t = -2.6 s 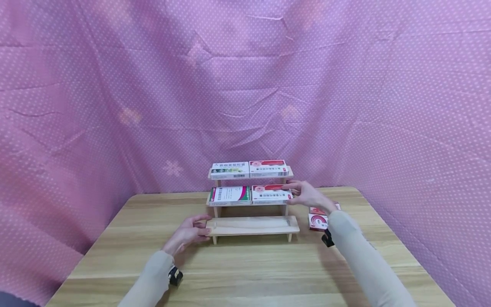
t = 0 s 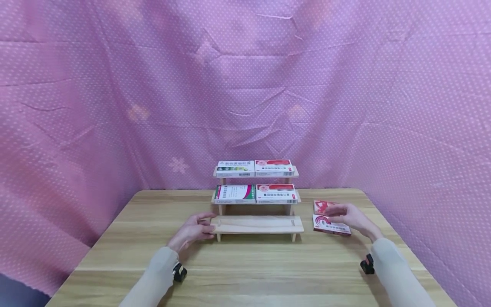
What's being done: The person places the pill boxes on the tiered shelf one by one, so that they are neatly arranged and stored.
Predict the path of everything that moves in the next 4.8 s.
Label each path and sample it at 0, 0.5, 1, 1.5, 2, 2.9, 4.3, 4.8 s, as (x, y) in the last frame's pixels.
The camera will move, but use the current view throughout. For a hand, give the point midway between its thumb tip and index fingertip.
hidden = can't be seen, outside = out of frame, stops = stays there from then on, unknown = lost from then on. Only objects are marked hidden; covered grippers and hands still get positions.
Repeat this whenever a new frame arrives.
white pill box with maroon arcs: (331, 225) (331, 225) (330, 226) (328, 226) (326, 227) (325, 218) (281, 220) (268, 220)
right hand: (323, 215) (333, 226) (333, 231) (332, 232) (331, 233) (333, 224) (290, 225) (276, 225)

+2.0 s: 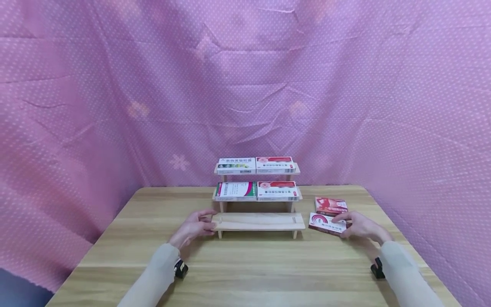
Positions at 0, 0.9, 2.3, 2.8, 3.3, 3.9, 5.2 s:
white pill box with maroon arcs: (328, 224) (327, 215) (283, 218) (269, 218) (258, 219) (248, 219) (234, 218)
right hand: (332, 230) (335, 222) (291, 223) (277, 223) (265, 223) (255, 223) (241, 221)

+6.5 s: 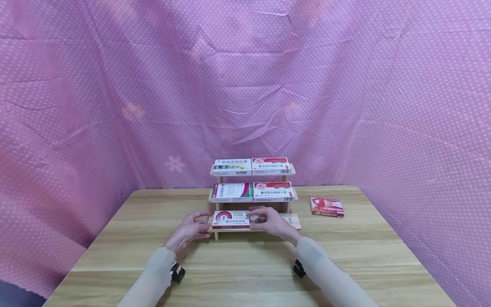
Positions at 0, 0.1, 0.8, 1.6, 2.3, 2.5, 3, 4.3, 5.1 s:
right hand: (244, 221) (247, 221) (262, 221) (300, 202) (318, 205) (321, 203) (325, 209) (325, 217) (322, 215)

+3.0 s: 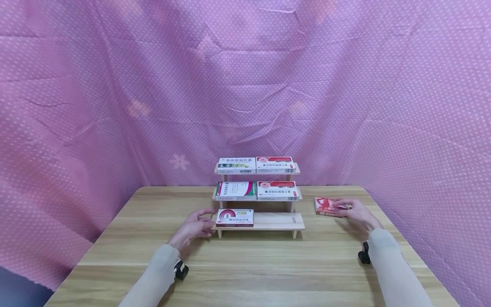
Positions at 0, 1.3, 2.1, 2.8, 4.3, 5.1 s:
red pill box: (331, 206) (328, 211) (325, 213) (319, 217) (284, 217) (278, 220)
right hand: (329, 209) (329, 217) (327, 216) (321, 219) (291, 219) (280, 221)

